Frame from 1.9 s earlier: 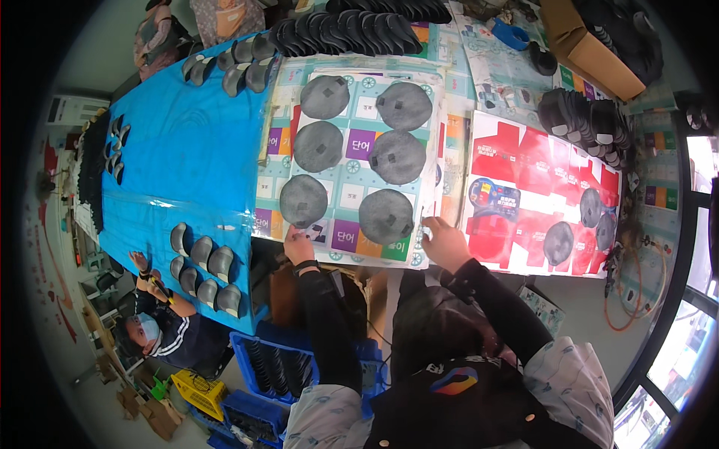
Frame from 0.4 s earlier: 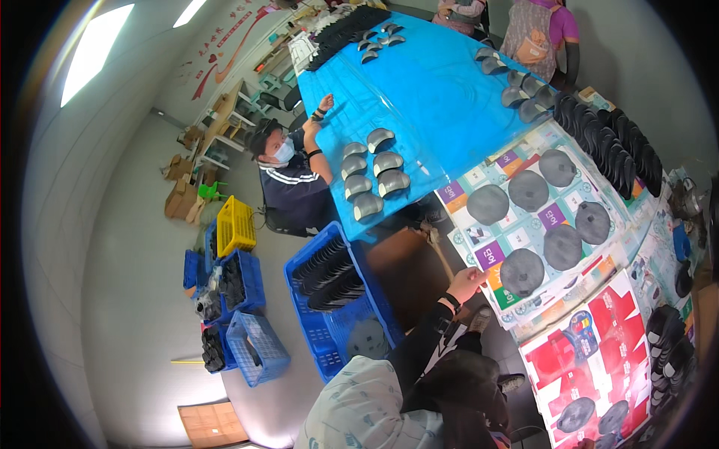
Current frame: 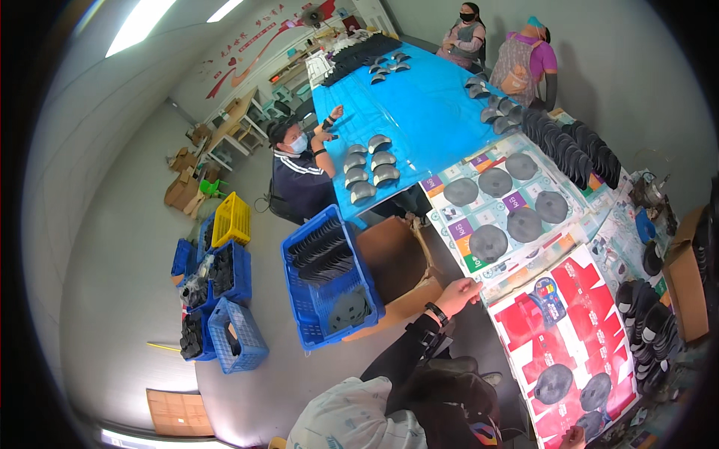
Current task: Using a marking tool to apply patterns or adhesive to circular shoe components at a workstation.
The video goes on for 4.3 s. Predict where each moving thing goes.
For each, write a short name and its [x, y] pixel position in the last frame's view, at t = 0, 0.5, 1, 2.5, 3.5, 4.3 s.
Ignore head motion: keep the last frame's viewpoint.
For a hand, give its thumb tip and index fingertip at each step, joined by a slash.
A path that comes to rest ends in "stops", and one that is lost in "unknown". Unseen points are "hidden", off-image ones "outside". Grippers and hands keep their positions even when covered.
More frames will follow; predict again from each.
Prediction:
left hand: [481, 283]/[477, 295] [465, 337]/[461, 336] [357, 320]/[385, 305] [547, 369]/[545, 363] [563, 374]/[574, 369] [563, 372]/[567, 368]
right hand: [572, 430]/[572, 429] outside outside [559, 441]/[561, 438] [567, 440]/[568, 439] [605, 400]/[606, 398]

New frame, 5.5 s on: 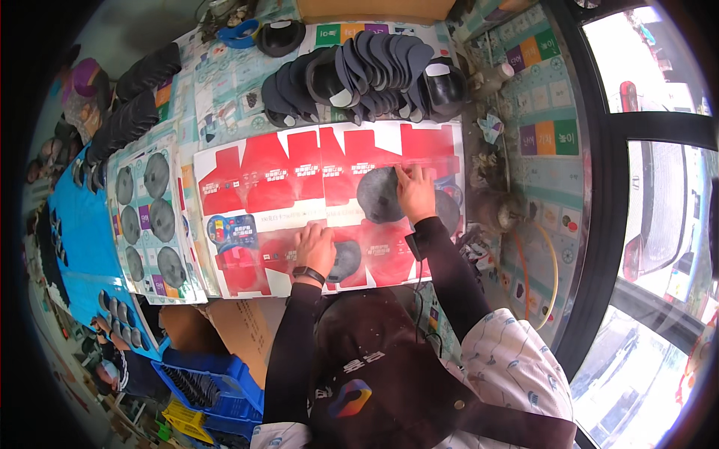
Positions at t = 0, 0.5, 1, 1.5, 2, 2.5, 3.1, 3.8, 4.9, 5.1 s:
gray round shoe piece: [340, 258] [341, 259] [253, 284] [140, 273] [150, 253] stops
gray round shoe piece: [382, 194] [384, 195] [349, 200] [144, 226] [165, 188] [145, 203] stops
left hand: [330, 241]/[330, 237] [331, 241]/[332, 238] [238, 292]/[233, 282] [145, 287]/[137, 276] [155, 268]/[152, 264] [152, 268]/[149, 264] [150, 277]/[150, 272] [171, 300]/[170, 298] [191, 277]/[191, 278] [180, 279]/[185, 282]
right hand: [402, 179]/[399, 165] [399, 168]/[404, 167] [357, 189]/[359, 187] [140, 213]/[141, 210] [168, 178]/[166, 173] [155, 219]/[150, 215] [166, 244]/[162, 240] [154, 248]/[148, 241] [128, 338]/[105, 332] [120, 361]/[95, 366]

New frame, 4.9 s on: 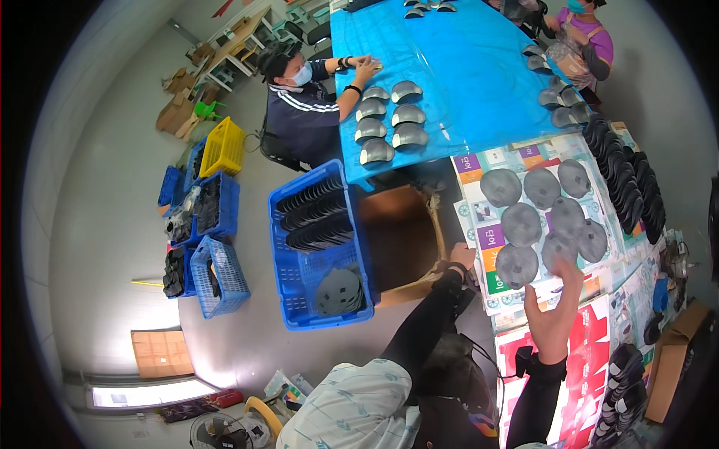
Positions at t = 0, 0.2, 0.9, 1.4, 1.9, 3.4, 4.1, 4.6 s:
teal printed cardboard sheet: [537, 219] [537, 219] [537, 219] [537, 219] [540, 222] [497, 105] [476, 87] [486, 87]
gray round shoe piece: [520, 223] [520, 223] [520, 223] [520, 223] [520, 223] [487, 113] [478, 84] [495, 84]
gray round shoe piece: [566, 216] [566, 216] [566, 216] [566, 216] [566, 216] [497, 67] [472, 54] [490, 58]
left hand: [471, 248]/[466, 244] [477, 242]/[473, 248] [472, 258]/[465, 252] [449, 278]/[448, 278] [480, 232]/[479, 237] [485, 164]/[489, 160] [484, 123]/[486, 122] [484, 161]/[488, 173]
right hand: [536, 292]/[557, 257] [528, 290]/[557, 254] [506, 326]/[512, 305] [544, 398]/[553, 389] [565, 407]/[566, 404] [576, 350]/[578, 347] [564, 346]/[566, 343] [555, 372]/[557, 368]

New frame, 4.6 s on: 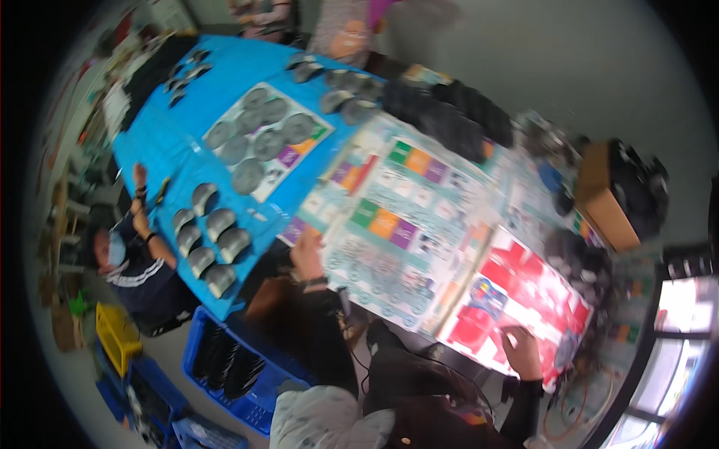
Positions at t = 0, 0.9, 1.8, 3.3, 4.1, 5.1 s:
gray round shoe piece: [565, 351] [565, 351] [556, 346] [561, 353] [466, 430] outside
left hand: [305, 228]/[317, 233] [455, 403]/[449, 401] [457, 413]/[453, 412] [471, 411]/[466, 409] [420, 432]/[432, 424] outside
right hand: [506, 337]/[505, 332] [540, 397]/[538, 398] [549, 344]/[550, 341] [557, 345]/[558, 340] [484, 405]/[484, 402] unknown

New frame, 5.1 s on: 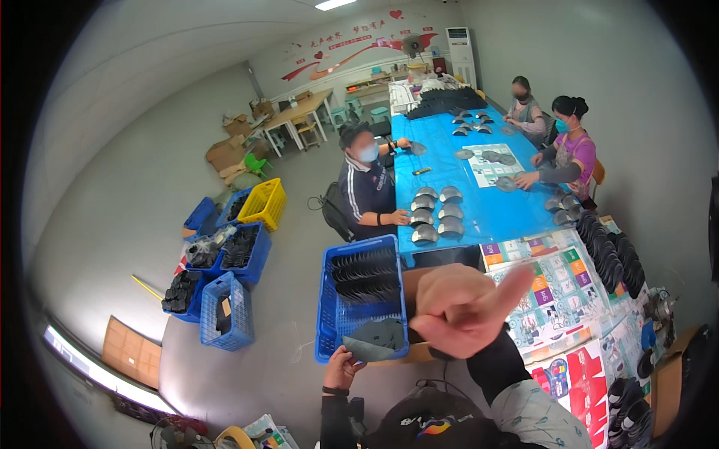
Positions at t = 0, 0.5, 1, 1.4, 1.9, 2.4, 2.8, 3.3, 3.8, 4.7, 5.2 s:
gray round shoe piece: [367, 349] [370, 340] [394, 318] [400, 267] [398, 233] [397, 241] stops
left hand: [349, 354]/[353, 347] [353, 349]/[353, 338] [377, 327]/[379, 314] [385, 272]/[389, 265] [390, 243]/[392, 240] [391, 257]/[390, 256] [393, 252]/[392, 252] [395, 252]/[393, 251] [396, 257]/[383, 251] [412, 346]/[412, 344] [368, 393]/[369, 394]
right hand: [415, 309]/[468, 215] [533, 263]/[528, 225] [479, 344]/[479, 323] [476, 336]/[475, 326] [499, 316]/[502, 312] [490, 307]/[494, 304] [491, 309]/[496, 306] [491, 312]/[496, 309] [492, 311]/[497, 307] [501, 354]/[504, 344] [525, 346]/[523, 339]

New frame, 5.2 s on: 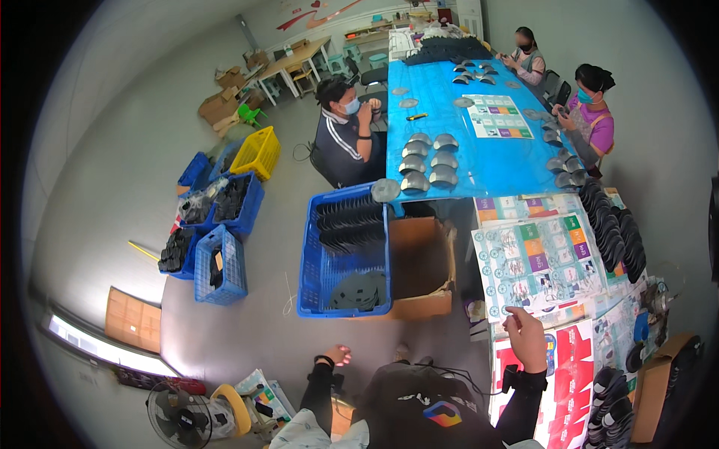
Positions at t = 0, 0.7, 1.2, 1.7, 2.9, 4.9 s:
stack of dark round shoe pieces: [358, 292] [358, 292] [365, 289] [364, 288] [367, 289] [447, 355]
left hand: [349, 350]/[351, 351] [348, 299]/[334, 282] [360, 300]/[350, 286] [356, 300]/[355, 288] [352, 300]/[355, 291] [410, 347]/[409, 336]
right hand: [511, 321]/[509, 312] [456, 311]/[461, 306] [379, 262]/[390, 249] [369, 260]/[375, 249] [396, 301]/[412, 292] [533, 364]/[535, 365]

